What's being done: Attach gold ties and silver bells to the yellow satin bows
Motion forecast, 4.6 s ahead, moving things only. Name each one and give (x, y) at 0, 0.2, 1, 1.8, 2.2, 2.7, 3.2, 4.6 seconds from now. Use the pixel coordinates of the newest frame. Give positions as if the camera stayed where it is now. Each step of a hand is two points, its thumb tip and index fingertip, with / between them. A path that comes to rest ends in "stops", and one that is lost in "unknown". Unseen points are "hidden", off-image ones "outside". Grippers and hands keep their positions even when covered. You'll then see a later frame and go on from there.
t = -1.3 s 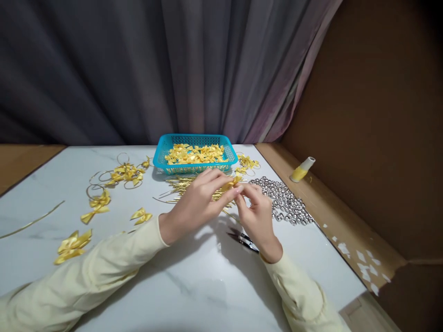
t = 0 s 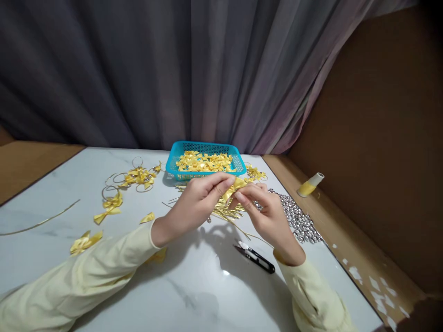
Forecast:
yellow satin bow: (237, 186) (239, 186) (240, 185) (234, 181) (226, 180) (229, 195) stops
small silver bell: (209, 219) (212, 220) (225, 224) (225, 223) (222, 226) hidden hidden (218, 238)
left hand: (233, 183)/(234, 194) (234, 183)/(236, 194) (233, 187)/(237, 191) (230, 185)/(235, 182) (223, 184)/(228, 183) (228, 193)/(225, 203) (229, 194)/(227, 202) (230, 198)/(231, 203)
right hand: (238, 196)/(234, 211) (240, 198)/(235, 211) (241, 196)/(235, 205) (242, 193)/(239, 188) (231, 201)/(236, 189) (235, 199)/(232, 205) (233, 200)/(231, 214) (234, 199)/(231, 208)

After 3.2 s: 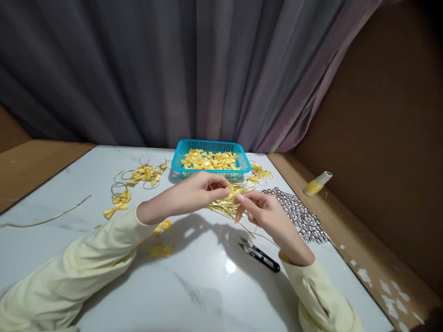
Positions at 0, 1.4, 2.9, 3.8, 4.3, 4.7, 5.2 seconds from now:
yellow satin bow: (234, 193) (236, 193) (236, 206) (233, 200) (222, 207) (214, 208) (215, 203)
small silver bell: hidden (222, 235) hidden (208, 235) (216, 233) (203, 230) (205, 225)
left hand: (234, 190)/(231, 198) (235, 194)/(236, 200) (241, 200)/(240, 209) (235, 190)/(233, 209) (225, 206)/(222, 207) (217, 204)/(218, 211) (211, 199)/(219, 202)
right hand: (237, 196)/(236, 211) (239, 196)/(235, 204) (236, 211)/(229, 217) (238, 207)/(237, 210) (222, 211)/(231, 193) (213, 212)/(218, 188) (224, 203)/(214, 186)

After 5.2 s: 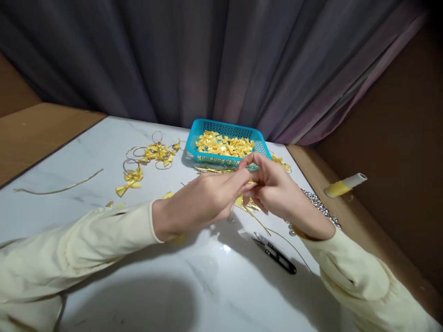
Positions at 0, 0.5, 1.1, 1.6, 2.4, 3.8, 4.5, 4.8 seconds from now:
yellow satin bow: (242, 196) (240, 175) (242, 183) (226, 218) (236, 216) (238, 211) (235, 209) (239, 209)
small silver bell: (230, 219) (214, 208) (224, 214) (206, 252) hidden hidden hidden hidden
left hand: (239, 191)/(248, 195) (244, 167)/(238, 172) (241, 175)/(226, 203) (239, 214)/(227, 244) (236, 225)/(229, 240) (238, 218)/(226, 246) (238, 219)/(226, 241) (242, 219)/(231, 237)
right hand: (253, 196)/(243, 175) (259, 183)/(244, 165) (262, 195)/(248, 167) (239, 230)/(225, 222) (244, 240)/(249, 225) (252, 232)/(240, 240) (245, 237)/(243, 252) (246, 236)/(247, 258)

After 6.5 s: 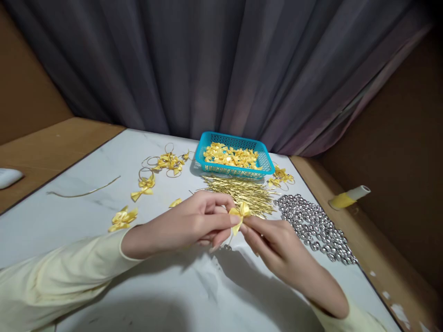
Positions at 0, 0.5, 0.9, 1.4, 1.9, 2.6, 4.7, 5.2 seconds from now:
yellow satin bow: (240, 215) (238, 234) (240, 252) (242, 241) (240, 233) (242, 230) (245, 227) (243, 225)
small silver bell: (227, 247) hidden hidden hidden hidden (236, 242) (245, 232) (247, 224)
needle with thin yellow thread: hidden hidden (252, 227) (273, 203) (271, 214) (259, 243) (387, 217) (311, 235)
left hand: (242, 225)/(235, 231) (237, 239)/(235, 252) (239, 262)/(230, 266) (245, 248)/(231, 256) (245, 239)/(228, 245) (241, 238)/(226, 241) (247, 225)/(236, 228) (245, 224)/(238, 231)
right hand: (247, 232)/(253, 251) (245, 232)/(255, 246) (261, 209)/(267, 229) (289, 186)/(282, 202) (282, 205)/(281, 218) (269, 252)/(280, 266) (394, 214)/(396, 242) unknown

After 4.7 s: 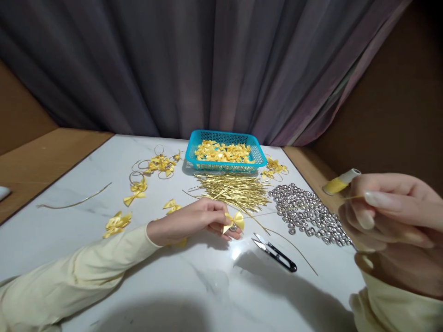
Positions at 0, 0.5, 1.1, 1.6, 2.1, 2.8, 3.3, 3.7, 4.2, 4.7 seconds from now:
yellow satin bow: (233, 221) (232, 219) (235, 215) (230, 228) (228, 211) (232, 220) (233, 217) (230, 214) (210, 192) (232, 187)
small silver bell: (234, 226) (236, 218) (238, 219) (236, 214) (235, 210) (240, 219) (241, 219) (236, 216) (217, 190) (230, 195)
needle with thin yellow thread: (354, 197) (291, 222) (243, 240) (238, 244) (234, 249) (250, 254) (236, 255) (226, 256) hidden hidden
left hand: (235, 219)/(225, 223) (234, 218)/(227, 225) (233, 221)/(229, 230) (244, 214)/(237, 236) (234, 204)/(222, 227) (237, 207)/(224, 231) (240, 206)/(229, 234) (242, 204)/(230, 223) (225, 181)/(211, 199) (234, 182)/(229, 199)

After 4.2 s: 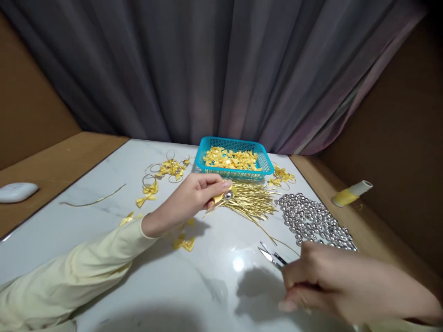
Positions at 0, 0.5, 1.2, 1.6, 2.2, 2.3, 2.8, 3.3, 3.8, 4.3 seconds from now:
yellow satin bow: (221, 196) (242, 193) (248, 201) (249, 201) (242, 203) (243, 201) (247, 204) (246, 206) (244, 199) (245, 199)
small silver bell: (228, 196) (240, 201) (244, 206) (246, 206) (246, 204) (247, 204) (248, 206) stops
left hand: (235, 186)/(222, 203) (245, 188)/(239, 205) (250, 194)/(236, 216) (249, 199)/(245, 211) (250, 191)/(244, 205) (249, 190)/(246, 201) (248, 197)/(244, 210) (247, 195)/(242, 209) (252, 196)/(245, 206) (251, 195)/(243, 208)
right hand: (285, 302)/(302, 316) (248, 225)/(246, 192) (245, 215)/(247, 233) (242, 213)/(242, 225) (244, 209)/(249, 221) (245, 206)/(244, 219) (243, 213)/(244, 223) (246, 214)/(243, 226) (247, 220)/(247, 225) (252, 209)/(251, 226)

